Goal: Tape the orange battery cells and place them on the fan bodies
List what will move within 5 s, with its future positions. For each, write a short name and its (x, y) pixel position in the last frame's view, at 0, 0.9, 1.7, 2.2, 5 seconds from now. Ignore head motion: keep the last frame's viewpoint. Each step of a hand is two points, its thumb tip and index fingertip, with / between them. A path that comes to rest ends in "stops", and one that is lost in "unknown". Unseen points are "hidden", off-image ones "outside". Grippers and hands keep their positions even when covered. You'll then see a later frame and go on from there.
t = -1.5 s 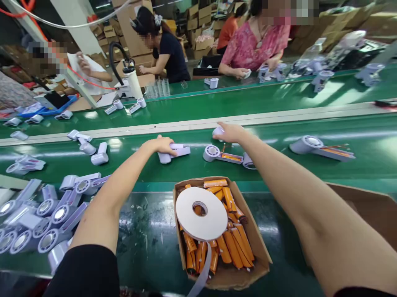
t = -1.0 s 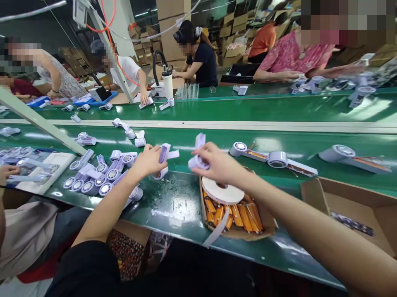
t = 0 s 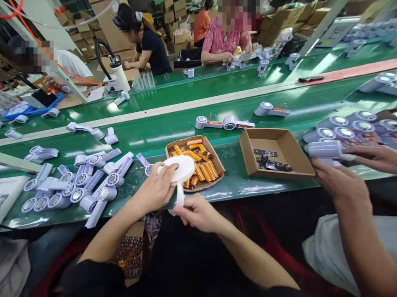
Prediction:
white tape roll: (177, 169) (167, 193) (183, 171) (157, 205) (118, 244)
lavender fan body: (145, 164) (145, 164) (145, 164) (153, 140) hidden
orange battery cell: hidden (190, 176) (238, 153) (244, 168) hidden
left hand: (170, 181)/(176, 166) (152, 205)/(169, 199) (177, 189)/(177, 168) (147, 155)/(153, 146) (134, 256)/(133, 252)
right hand: (172, 214)/(182, 224) (191, 184)/(198, 184) (233, 153)/(238, 139) (239, 173)/(244, 157) (146, 214)/(136, 203)

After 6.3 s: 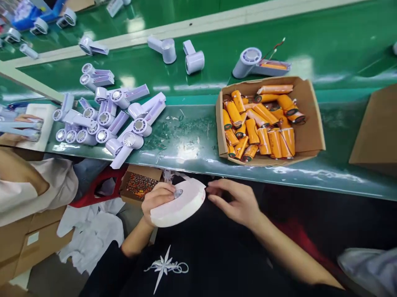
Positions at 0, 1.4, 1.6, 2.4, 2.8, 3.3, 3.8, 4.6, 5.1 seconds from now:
white tape roll: (179, 202) (187, 205) (186, 210) (131, 183) (200, 159) (202, 161) (204, 167) (205, 161) (177, 147)
orange battery cell: hidden hidden hidden (252, 116) (363, 39) hidden hidden (261, 145) (351, 87)
left hand: (173, 210)/(176, 198) (183, 203)/(189, 195) (182, 204)/(189, 198) (107, 188)/(108, 166) (202, 162)/(200, 149) (211, 161)/(207, 152) (211, 168)/(210, 159) (208, 163)/(207, 148) (192, 100)/(192, 86)
right hand: (205, 194)/(202, 184) (218, 191)/(219, 196) (225, 181)/(227, 187) (238, 120)/(229, 113) (355, 22)/(292, 58) (264, 139)/(237, 117) (270, 158)/(298, 140) (247, 150)/(245, 141) (321, 103)/(335, 92)

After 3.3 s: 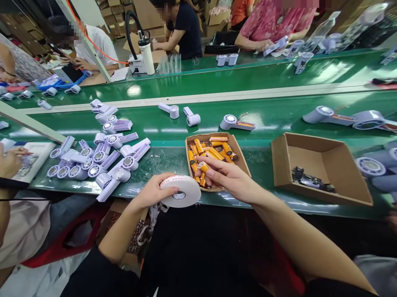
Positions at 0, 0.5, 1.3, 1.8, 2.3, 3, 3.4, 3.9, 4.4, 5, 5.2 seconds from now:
white tape roll: (180, 191) (182, 197) (182, 191) (161, 180) (161, 180) (161, 180) (161, 180) (159, 178) (157, 176) (164, 179) (167, 179)
lavender fan body: (192, 117) (192, 117) (192, 117) (192, 117) (223, 114) (224, 126) (225, 132) (228, 128) (247, 121) stops
orange battery cell: (205, 167) (212, 176) (219, 176) (240, 160) (236, 171) (240, 124) (231, 131) (244, 127) (257, 122) stops
orange battery cell: hidden hidden hidden hidden hidden hidden hidden hidden hidden (194, 150) (204, 156)
left hand: (181, 189)/(181, 182) (181, 194)/(183, 188) (178, 190)/(179, 179) (170, 145)/(170, 136) (219, 120)/(217, 113) unknown
right hand: (204, 172)/(193, 159) (205, 183)/(219, 172) (203, 180)/(204, 174) (234, 152)/(243, 146) (228, 156)/(241, 158) (239, 114)/(240, 106) (234, 125)/(233, 119) (230, 131)/(232, 129) (219, 162)/(211, 161) (196, 144)/(193, 143) (204, 147)/(199, 145)

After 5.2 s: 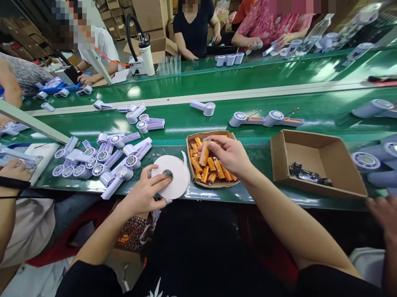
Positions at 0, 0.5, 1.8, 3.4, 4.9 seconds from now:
white tape roll: (169, 177) (179, 176) (177, 146) stops
lavender fan body: (203, 107) (203, 107) hidden (228, 122) (233, 117)
orange battery cell: (204, 153) (206, 167) (277, 152) (237, 118) hidden
left hand: (164, 194)/(172, 182) (174, 190)/(182, 178) unknown
right hand: (205, 145)/(200, 143) (201, 164)/(197, 153) (274, 156)/(277, 146) (234, 120)/(234, 115) (238, 126)/(237, 122)

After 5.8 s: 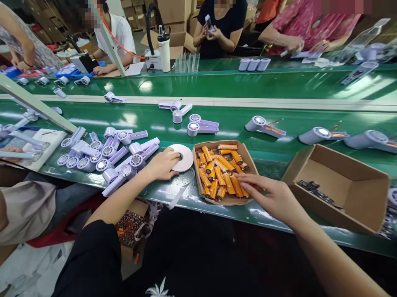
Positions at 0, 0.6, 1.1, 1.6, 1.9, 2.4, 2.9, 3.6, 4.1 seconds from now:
white tape roll: (180, 157) (172, 167) (157, 175) (140, 168) (174, 179) (181, 184) (184, 186) (165, 181) (168, 183)
lavender fan body: (202, 129) (202, 129) (202, 129) (202, 129) (202, 129) (202, 129) (202, 129) (202, 129) (239, 127)
orange battery cell: hidden hidden hidden hidden (210, 171) (229, 172) (219, 187) (297, 152) (277, 170)
left hand: (178, 172)/(180, 161) (169, 183)/(173, 171) (145, 188)/(157, 179) (153, 187)/(147, 174) (166, 191)/(174, 183) (165, 191)/(181, 188) (173, 191)/(184, 190) (163, 200)/(173, 190) (242, 131)/(237, 129)
right hand: (242, 183)/(234, 180) (201, 189)/(194, 184) (164, 227)/(173, 236) (213, 170)/(202, 168) (210, 172)/(203, 170) (221, 167)/(217, 163) (205, 188)/(203, 174) (282, 157)/(295, 146) (239, 174)/(240, 165)

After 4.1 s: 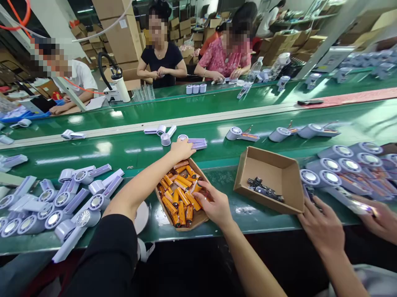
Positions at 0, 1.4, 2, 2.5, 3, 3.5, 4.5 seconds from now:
white tape roll: (141, 217) (141, 217) (141, 217) (137, 214) (142, 210) (148, 210) (131, 207)
lavender fan body: (189, 147) (163, 158) (166, 156) (166, 146) stops
orange battery cell: (202, 191) (170, 153) (172, 147) (173, 143) stops
orange battery cell: hidden hidden hidden (165, 176) (173, 189) (169, 208) (214, 178)
left hand: (194, 149)/(191, 147) (153, 152)/(155, 152) (157, 150)/(159, 150) (134, 219)/(138, 204) (133, 236)/(138, 219) (139, 228)/(148, 218) (142, 203)/(143, 192)
right hand: (195, 192)/(195, 183) (156, 158)/(155, 152) (158, 162)/(161, 158) (162, 180)/(165, 172) (170, 192)/(175, 183) (165, 220)/(166, 200) (207, 183)/(215, 167)

